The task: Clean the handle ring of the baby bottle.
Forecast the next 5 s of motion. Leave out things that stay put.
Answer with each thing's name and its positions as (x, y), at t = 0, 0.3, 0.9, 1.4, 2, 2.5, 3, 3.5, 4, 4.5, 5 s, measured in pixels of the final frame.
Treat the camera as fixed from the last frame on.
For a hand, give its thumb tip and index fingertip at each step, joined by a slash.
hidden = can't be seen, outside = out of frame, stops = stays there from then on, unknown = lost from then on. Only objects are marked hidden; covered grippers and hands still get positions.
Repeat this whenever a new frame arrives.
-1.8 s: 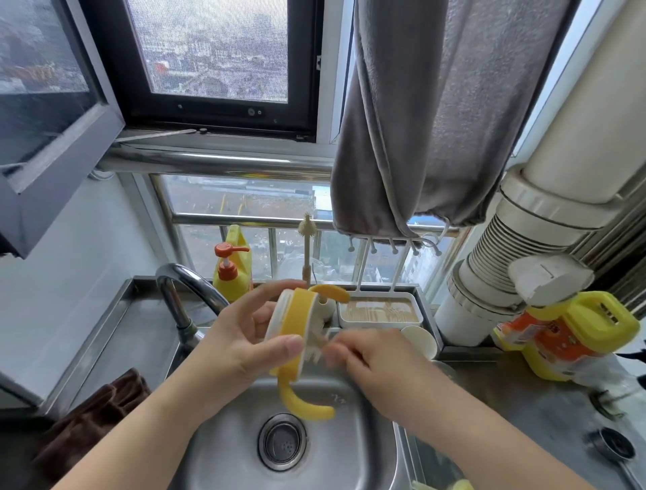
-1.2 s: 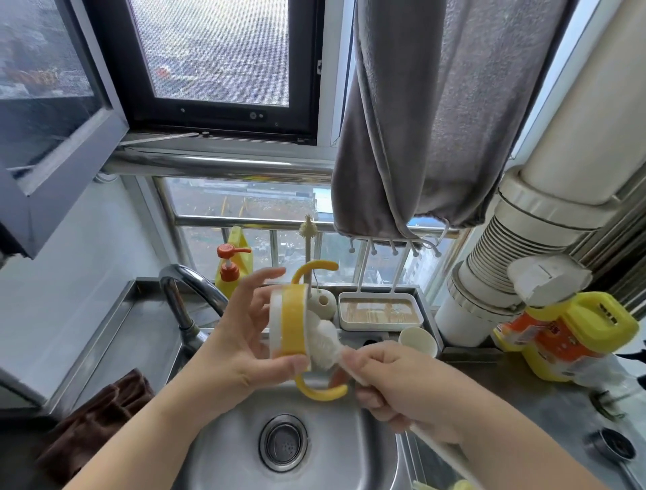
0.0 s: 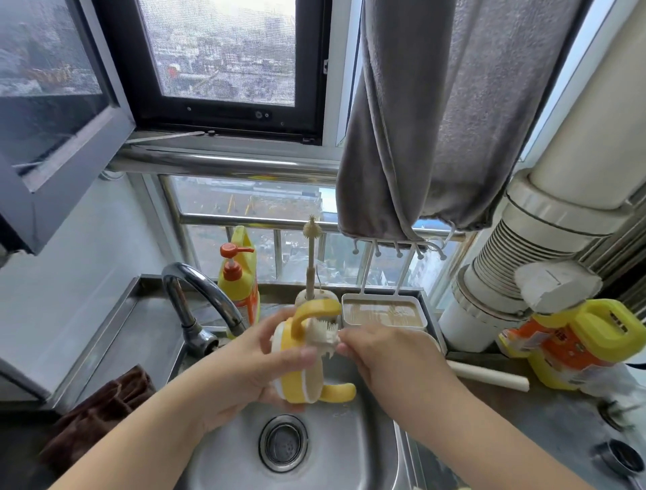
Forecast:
yellow and white bottle handle ring: (299, 361) (302, 351) (298, 339) (294, 341) (301, 350) (300, 362) (305, 337) (317, 339) (319, 344) (315, 368) (324, 338)
large white bottle brush: (389, 352) (365, 403) (364, 408) (384, 358) (363, 402) (394, 360) (363, 407) (372, 396) (372, 399) (408, 352) (384, 412)
left hand: (320, 367)/(323, 315) (321, 402)/(319, 316) (320, 394)/(320, 307) (312, 380)/(322, 306) (314, 374)/(317, 301) (320, 343)/(327, 324) (323, 359)/(328, 304) (337, 358)/(336, 307) (336, 401)/(333, 305) (333, 360)/(343, 337) (345, 371)/(345, 306)
right hand: (340, 359)/(347, 354) (318, 377)/(328, 415) (317, 372)/(323, 411) (329, 343)/(337, 352) (328, 361)/(323, 400) (347, 360)/(365, 370) (320, 362)/(325, 406) (336, 365)/(347, 400) (342, 354)/(345, 404) (358, 347)/(385, 365) (342, 365)/(350, 418)

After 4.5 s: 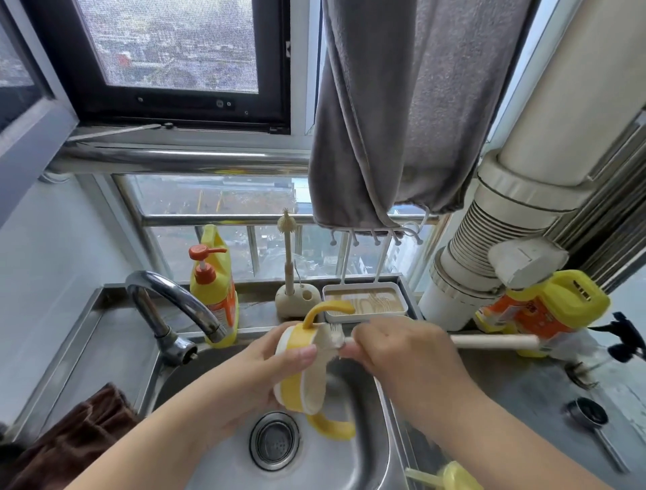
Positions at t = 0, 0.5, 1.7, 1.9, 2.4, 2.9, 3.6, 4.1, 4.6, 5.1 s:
yellow and white bottle handle ring: (300, 370) (308, 338) (298, 353) (290, 336) (304, 354) (309, 350) (320, 371) (332, 357) (377, 369) (386, 357)
large white bottle brush: (394, 343) (374, 407) (362, 392) (359, 375) (397, 345) (375, 399) (412, 365) (381, 404) (413, 443) (419, 404)
left hand: (318, 360)/(327, 334) (332, 372)/(327, 302) (319, 394)/(317, 314) (316, 375)/(309, 299) (320, 361)/(324, 312) (338, 407)/(314, 282) (341, 332)/(348, 329) (348, 355)/(351, 320) (393, 385)/(388, 339) (400, 362)/(397, 334)
right hand: (343, 343)/(371, 357) (328, 364)/(340, 417) (322, 374)/(336, 404) (329, 346)/(329, 385) (352, 346)/(355, 347) (340, 356)/(337, 403) (366, 356)/(384, 371) (343, 372)/(349, 406) (375, 392)/(371, 435) (389, 380)/(386, 405)

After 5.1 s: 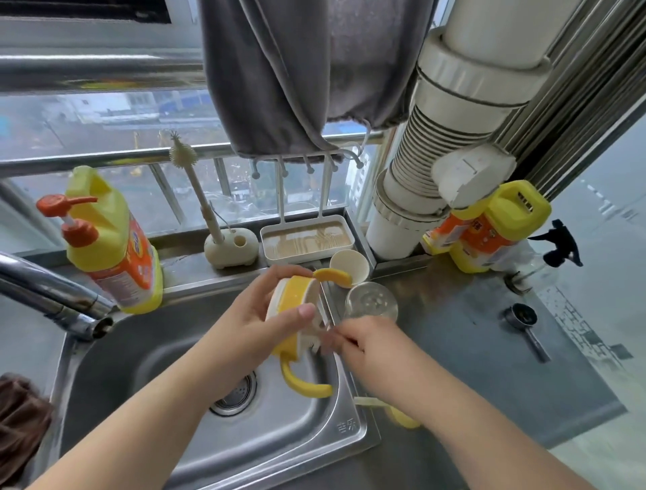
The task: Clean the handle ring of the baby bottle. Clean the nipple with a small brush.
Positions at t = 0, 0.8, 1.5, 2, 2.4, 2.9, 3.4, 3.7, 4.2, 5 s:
yellow and white bottle handle ring: (293, 315) (403, 365) (405, 348) stops
large white bottle brush: (353, 349) (474, 405) (462, 393) (444, 409) (450, 408) (382, 351) (238, 312) (188, 309) (159, 327) (311, 283)
yellowish silicone bottle nipple: (404, 416) (404, 416) (404, 416) (410, 397) (421, 399) (340, 348) (143, 343) (66, 345) (30, 344) (200, 278)
left hand: (316, 316)/(319, 279) (379, 392)/(422, 356) (377, 381)/(392, 370) (419, 401)/(398, 381) (413, 399)/(415, 392) (351, 342)/(360, 338) (168, 339)/(170, 326) (97, 349)/(100, 336) (38, 343)/(63, 321) (238, 281)/(223, 248)
right hand: (318, 329)/(319, 354) (473, 403)/(461, 417) (460, 396)/(455, 406) (419, 406)/(424, 413) (428, 413)/(431, 414) (355, 355)/(366, 366) (223, 303)/(220, 314) (166, 302)/(180, 316) (145, 323)/(141, 333) (284, 264)/(290, 287)

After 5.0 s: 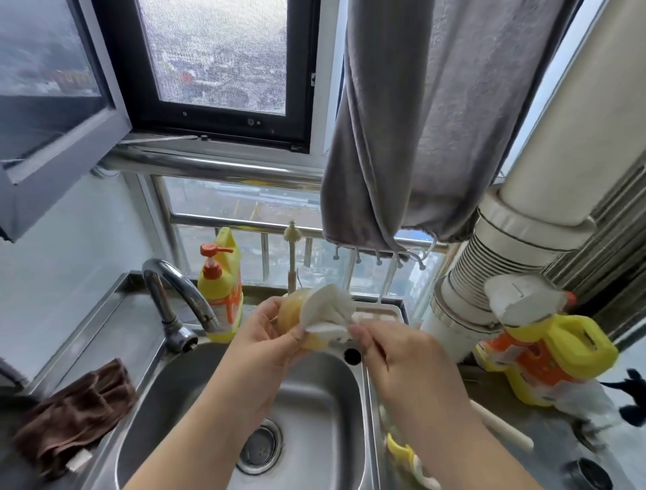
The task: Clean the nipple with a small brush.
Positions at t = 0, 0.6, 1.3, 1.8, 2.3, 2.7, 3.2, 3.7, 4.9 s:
large white bottle brush: (368, 341) (335, 326) (297, 314) (281, 318) (300, 316) (313, 330) (301, 310) (313, 300) outside
yellowish silicone bottle nipple: (298, 317) (275, 308) (257, 306) (235, 302) (248, 294) (256, 299) (248, 302) (251, 293) outside
left hand: (322, 325)/(315, 303) (288, 314)/(300, 293) (274, 297)/(281, 292) (273, 317)/(275, 300) (254, 298)/(273, 279) (250, 286)/(280, 288) (278, 304)/(271, 310) (260, 287)/(276, 287) outside
right hand: (355, 321)/(352, 342) (341, 325)/(335, 340) (308, 304)/(307, 319) (298, 305)/(298, 315) (317, 307)/(308, 324) (330, 329)/(321, 353) (316, 302)/(309, 326) (333, 300)/(314, 318) outside

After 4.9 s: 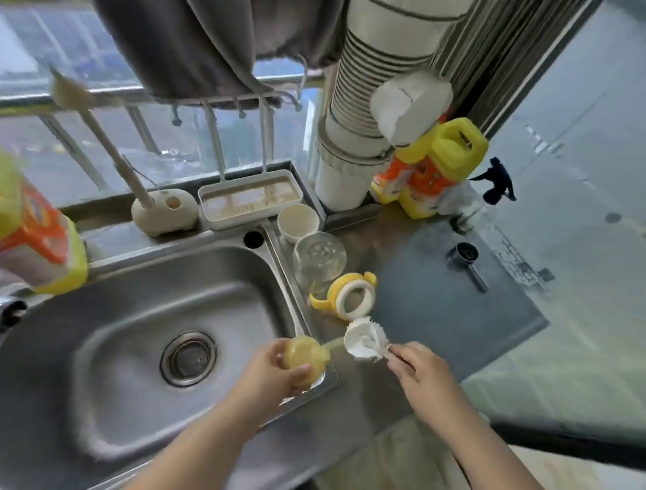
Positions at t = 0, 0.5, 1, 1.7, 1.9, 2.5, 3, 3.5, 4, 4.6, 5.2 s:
large white bottle brush: (389, 354) (383, 348) (365, 348) stops
yellowish silicone bottle nipple: (305, 360) (328, 335) (325, 330) (325, 330) (325, 330) (325, 330) (325, 330) (325, 330) (325, 330) (325, 330) (332, 332)
small thin straw brush: (146, 179) (146, 179) (146, 179) (134, 169) (128, 147) outside outside outside (140, 207) (383, 341) (376, 349)
left hand: (306, 373)/(304, 353) (326, 332)/(317, 315) (251, 304)/(251, 288) (129, 274)/(120, 251) (123, 250)/(119, 223) outside outside outside (34, 243)/(54, 215) (321, 348)/(316, 350) (331, 320)/(312, 333)
right hand: (390, 357)/(383, 352) (381, 368)/(370, 358) (304, 299)/(293, 287) (143, 176)/(141, 185) (129, 148)/(129, 155) (13, 183)/outside outside outside (161, 219)/(143, 222) (393, 347)/(385, 342) (385, 354)/(377, 349)

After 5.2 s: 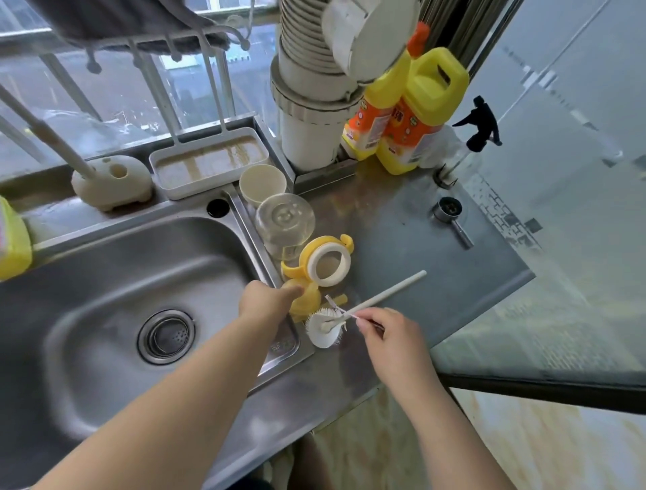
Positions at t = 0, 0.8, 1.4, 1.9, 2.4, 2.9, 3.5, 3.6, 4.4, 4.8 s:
yellowish silicone bottle nipple: (304, 299) (102, 239) outside outside outside outside outside outside outside outside
small thin straw brush: (348, 313) (200, 243) (45, 242) outside outside outside outside outside outside outside
left hand: (303, 286)/(283, 301) (127, 251)/(123, 242) outside outside outside outside outside outside outside outside
right hand: (359, 317)/(351, 313) (219, 248)/(195, 248) (66, 240)/(35, 251) outside/(5, 262) outside/(1, 272) outside (2, 220)/outside outside (6, 221)/(9, 232) (12, 216)/(18, 232)

